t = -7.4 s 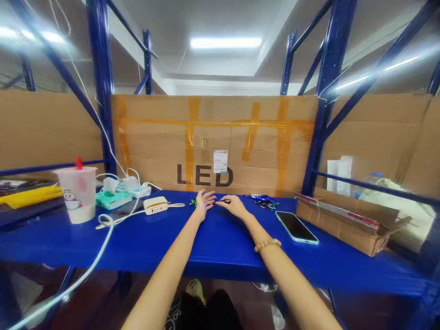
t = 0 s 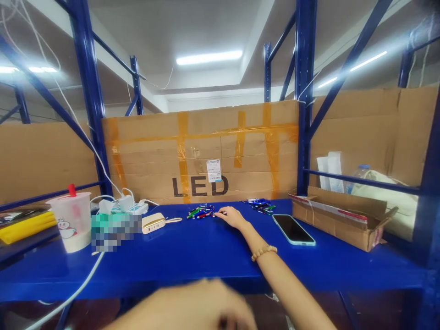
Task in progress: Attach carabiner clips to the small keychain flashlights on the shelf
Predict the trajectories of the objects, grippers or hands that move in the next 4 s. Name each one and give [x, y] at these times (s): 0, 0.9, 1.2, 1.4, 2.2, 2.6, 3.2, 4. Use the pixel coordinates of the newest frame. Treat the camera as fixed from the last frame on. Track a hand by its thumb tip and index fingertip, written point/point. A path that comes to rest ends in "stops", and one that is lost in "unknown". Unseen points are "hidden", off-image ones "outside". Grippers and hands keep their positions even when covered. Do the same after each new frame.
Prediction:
left hand: outside [194, 203]/[202, 201] [194, 198]/[201, 197] [194, 197]/[201, 196] [199, 201]/[208, 203] [204, 204]/[215, 207] [197, 201]/[206, 200] [207, 203]/[219, 206]
right hand: [215, 212]/[217, 217] [215, 212]/[217, 216] [218, 206]/[219, 214] [214, 205]/[216, 208] [214, 203]/[214, 208] [218, 213]/[219, 217] [216, 217]/[218, 223] [215, 212]/[222, 223]

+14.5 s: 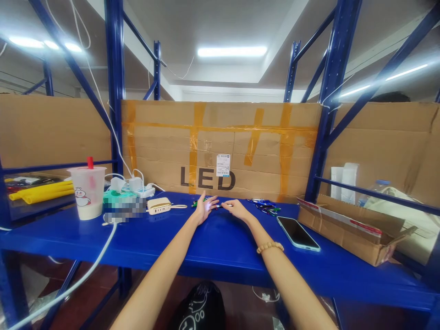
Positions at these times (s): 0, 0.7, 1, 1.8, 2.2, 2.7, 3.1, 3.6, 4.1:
left hand: [205, 191]/[218, 196] [206, 190]/[219, 196] [205, 191]/[218, 196] [205, 191]/[218, 197] [203, 190]/[216, 196] [200, 192]/[213, 197] [199, 193]/[213, 198] [202, 194]/[214, 200] [218, 199]/[219, 201]

